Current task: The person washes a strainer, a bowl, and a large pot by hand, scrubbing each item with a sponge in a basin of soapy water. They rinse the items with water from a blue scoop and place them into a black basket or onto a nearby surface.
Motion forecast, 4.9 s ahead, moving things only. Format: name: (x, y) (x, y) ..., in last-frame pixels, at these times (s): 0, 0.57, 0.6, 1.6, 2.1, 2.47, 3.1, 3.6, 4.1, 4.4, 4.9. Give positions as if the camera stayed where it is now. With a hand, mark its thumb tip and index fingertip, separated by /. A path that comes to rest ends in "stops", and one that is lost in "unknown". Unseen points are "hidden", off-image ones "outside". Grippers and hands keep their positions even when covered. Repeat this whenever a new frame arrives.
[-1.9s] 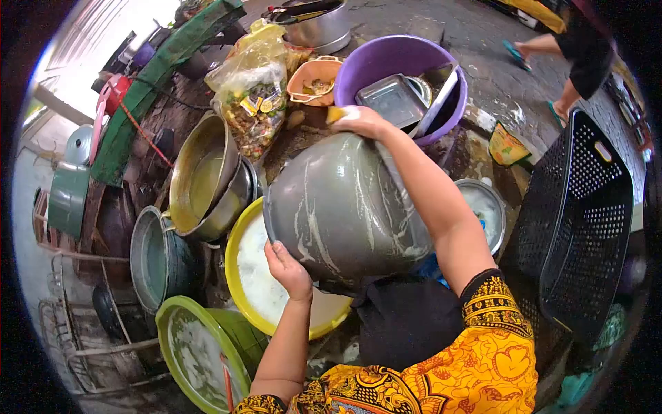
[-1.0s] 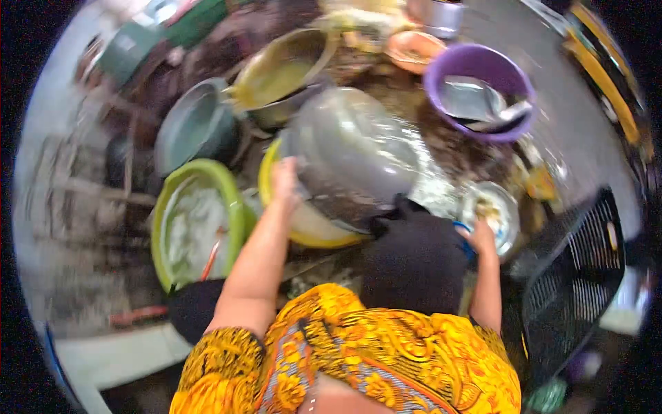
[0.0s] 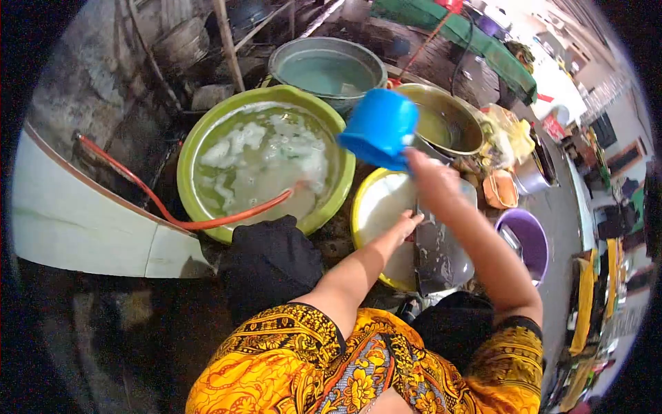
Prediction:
gray plastic basin: (447, 243) (449, 226) (449, 226) (457, 237) (460, 241) (456, 251) (441, 241) (459, 239) (478, 248) (468, 236) (505, 230)
blue plastic water scoop: (380, 128) (301, 151) (304, 150) (513, 176) (530, 198) (532, 216) (537, 250) (549, 259) (555, 245) (574, 237) (584, 251)
left hand: (424, 213)/(416, 210) (427, 216)/(418, 211) (427, 215)/(417, 209) (458, 208)/(456, 193) (485, 207)/(478, 203) (475, 210)/(474, 205) (440, 196)/(432, 181) (452, 208)/(447, 210) (488, 216)/(488, 212) (473, 188)/(465, 179) (509, 180)/(508, 173)
right hand: (415, 173)/(412, 159) (307, 190)/(308, 188) (307, 189)/(310, 187) (492, 200)/(497, 201) (500, 215)/(510, 213) (501, 228)/(509, 225) (507, 248)/(510, 245) (513, 254)/(515, 249) (525, 240)/(524, 237) (542, 242)/(543, 239) (554, 259)/(555, 255)

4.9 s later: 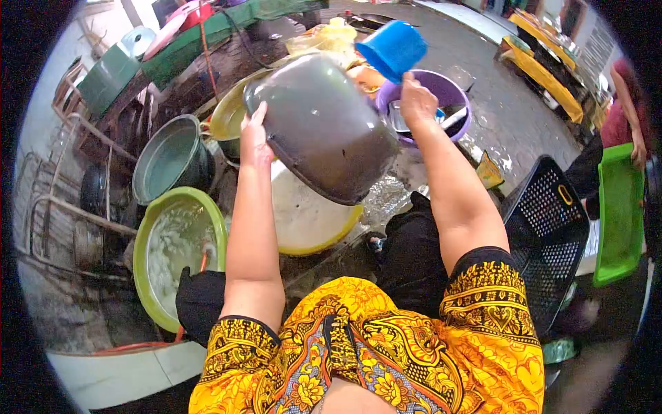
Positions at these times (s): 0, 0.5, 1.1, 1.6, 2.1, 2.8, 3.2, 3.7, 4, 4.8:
gray plastic basin: (321, 129) (330, 135) (324, 145) (312, 155) (335, 142) (346, 150) (339, 150) (349, 148) (351, 135) (346, 88)
blue plastic water scoop: (392, 50) (469, 54) (197, 173) (191, 242) (189, 190) (306, 113) (343, 88) (360, 72) (396, 91) (413, 80)
left hand: (266, 104)/(269, 98) (369, 172)/(370, 160) (331, 192)/(325, 176) (320, 201)/(306, 187) (294, 174)/(281, 172) (278, 148)/(284, 156) (282, 160)/(277, 163) (295, 127)/(289, 123) (306, 100)/(302, 98) (323, 74)/(323, 60)
right hand: (411, 87)/(410, 83) (446, 89)/(456, 85) (230, 181)/(231, 181) (206, 252)/(207, 249) (201, 206)/(209, 203) (315, 129)/(323, 125) (341, 99)/(345, 103) (366, 79)/(367, 92) (398, 100)/(399, 104) (419, 98)/(418, 99)

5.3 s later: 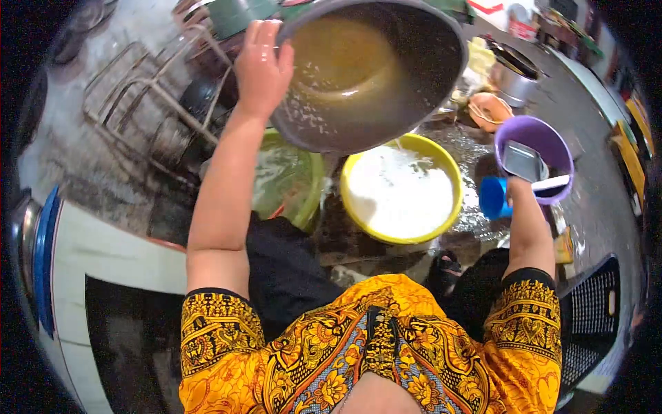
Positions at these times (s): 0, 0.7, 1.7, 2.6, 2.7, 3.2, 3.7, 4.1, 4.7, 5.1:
gray plastic basin: (364, 75) (224, 167) (252, 150) (265, 156) (266, 158) (250, 162) (244, 169) (265, 156) (261, 159) (255, 158)
blue plastic water scoop: (496, 197) (478, 185) stops
left hand: (289, 42)/(284, 25) (192, 191)/(184, 187) (262, 204)/(271, 211) (251, 210)/(256, 216) (247, 209)/(248, 214) (228, 226)/(234, 221) (215, 219)/(221, 225) (242, 208)/(247, 214) (232, 209)/(236, 210) (238, 210)/(233, 215)
right hand: (510, 198)/(511, 193) (398, 168)/(394, 160) (283, 195)/(291, 188) (259, 225)/(264, 219) (266, 227)/(267, 219) (302, 203)/(293, 188) (281, 207)/(284, 199) (267, 217)/(270, 210) (252, 219)/(249, 210) (276, 215)/(273, 206)

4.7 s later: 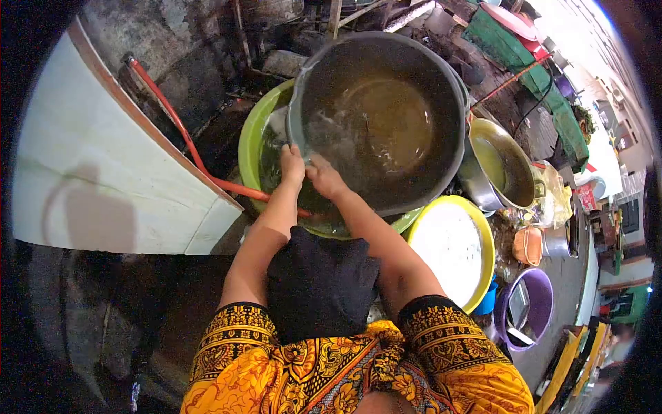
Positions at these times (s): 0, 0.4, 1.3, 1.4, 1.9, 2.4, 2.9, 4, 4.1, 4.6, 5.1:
gray plastic basin: (376, 124) (371, 118) (366, 124) (367, 124) (386, 128) (394, 132) (415, 130) outside outside hidden hidden
left hand: (295, 144)/(293, 144) (298, 146)/(285, 145) (279, 134)/(269, 143) (278, 135)/(272, 144) (310, 151)/(305, 158) (317, 147)/(314, 149) (328, 164)/(336, 168) (501, 195)/(492, 194) (498, 205)/(493, 204) (454, 226)/(450, 226) (447, 236)/(443, 234)
right hand: (309, 174)/(311, 158) (348, 202)/(346, 183) (392, 184)/(392, 172) (396, 173)/(400, 161) (329, 195)/(332, 185) (413, 191)/(420, 174) (407, 22)/(419, 9) unknown

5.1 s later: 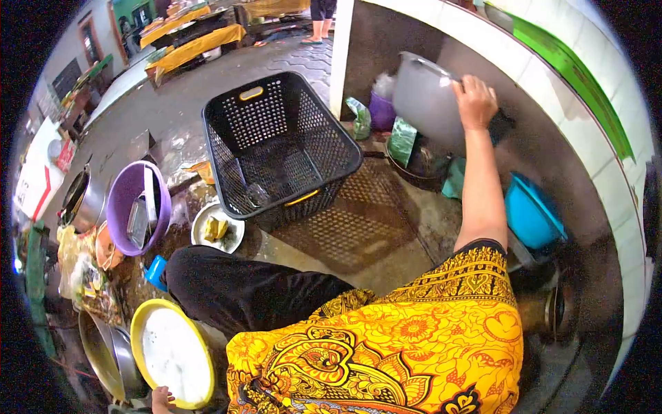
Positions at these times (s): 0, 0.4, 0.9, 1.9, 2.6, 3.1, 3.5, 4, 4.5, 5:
gray plastic basin: (440, 103) (443, 131) (469, 150) (450, 154) (446, 171) stops
brass-colored two-handled wok: (100, 354) (100, 354) (100, 354) (100, 354) (100, 354) (100, 354) (100, 354) (93, 358) (96, 372) (83, 355)
left hand: (170, 387)/(173, 389) (167, 388)/(170, 389) (165, 385)/(168, 388) (157, 383)/(160, 385) (153, 380)/(154, 379) (161, 400)/(156, 399) outside outside stops
right hand: (453, 81)/(465, 82) (464, 109)/(475, 115) (454, 169)/(456, 159) (436, 178)/(442, 165) (225, 227)/(222, 221) (93, 344)/(86, 342) (99, 344)/(97, 335) (103, 352)/(102, 352) (81, 367)/(80, 362) (61, 348)/(63, 338)

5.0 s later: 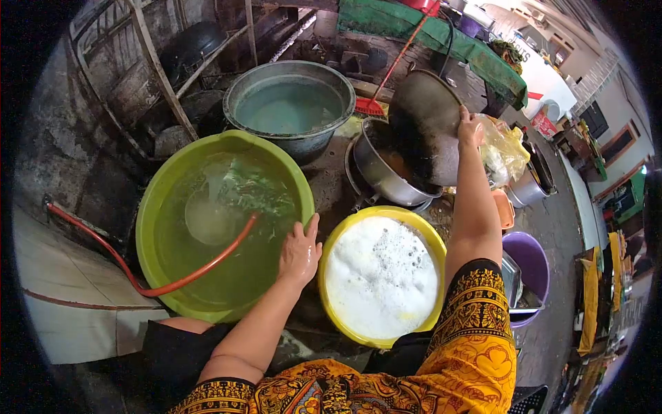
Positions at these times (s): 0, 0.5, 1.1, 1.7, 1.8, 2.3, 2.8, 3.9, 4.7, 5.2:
brass-colored two-handled wok: (426, 129) (457, 139) (488, 195) (473, 269) (472, 267) (481, 273) (457, 271) (385, 262) (375, 264) (389, 273)
dark scouring pad: hidden hidden hidden hidden hidden hidden hidden (470, 388) (455, 368) (467, 374)
left hand: (320, 246)/(316, 217) (320, 243)/(317, 215) (317, 240)/(317, 217) (322, 241)/(317, 217) (325, 238)/(319, 216) (406, 231)/(402, 215) (415, 212)/(411, 217) (329, 253)/(327, 257) (312, 271)/(313, 268) (321, 277)/(317, 280)
right hand: (462, 105)/(467, 117) (502, 112)/(506, 126) (533, 163)/(539, 174) (479, 304)/(492, 309) (470, 321)/(483, 322) (459, 331)/(463, 329) (444, 349)/(446, 346) (444, 346)/(450, 340) (462, 372)/(464, 370) (484, 372)/(482, 370)

